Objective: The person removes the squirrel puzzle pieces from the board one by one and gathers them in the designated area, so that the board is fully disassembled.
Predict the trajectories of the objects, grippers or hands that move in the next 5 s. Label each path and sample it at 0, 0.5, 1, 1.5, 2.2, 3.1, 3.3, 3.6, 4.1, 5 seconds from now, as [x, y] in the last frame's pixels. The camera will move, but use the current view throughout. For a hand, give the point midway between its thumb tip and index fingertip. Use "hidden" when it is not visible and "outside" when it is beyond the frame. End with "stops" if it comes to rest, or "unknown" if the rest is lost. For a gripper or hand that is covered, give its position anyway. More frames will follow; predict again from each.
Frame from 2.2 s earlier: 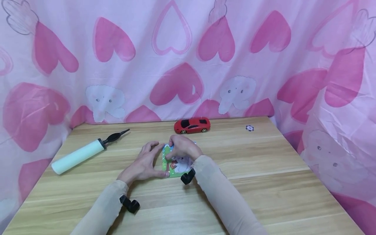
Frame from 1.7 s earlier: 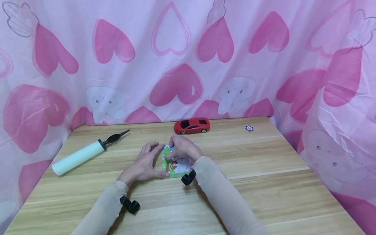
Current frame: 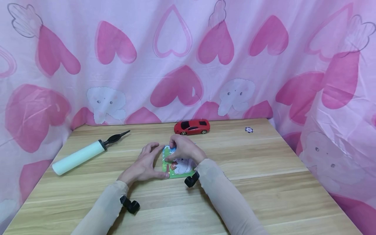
puzzle piece with treetop and blue sky: [169, 151] [169, 152] [170, 151] [170, 152] [192, 139] [220, 135] [225, 135] [233, 135] [240, 140] [237, 146]
right hand: [168, 155] [167, 157] [170, 155] [171, 153] [194, 141] [222, 136] [227, 136] [236, 136] [242, 141] [239, 147]

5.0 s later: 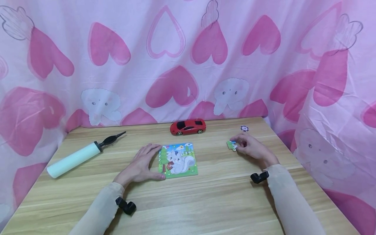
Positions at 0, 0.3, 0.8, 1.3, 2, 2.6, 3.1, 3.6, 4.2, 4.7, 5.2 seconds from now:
right hand: [235, 146] [234, 146] [234, 146] [235, 146] [227, 130] [193, 131] [177, 145] [172, 155] [169, 161] stops

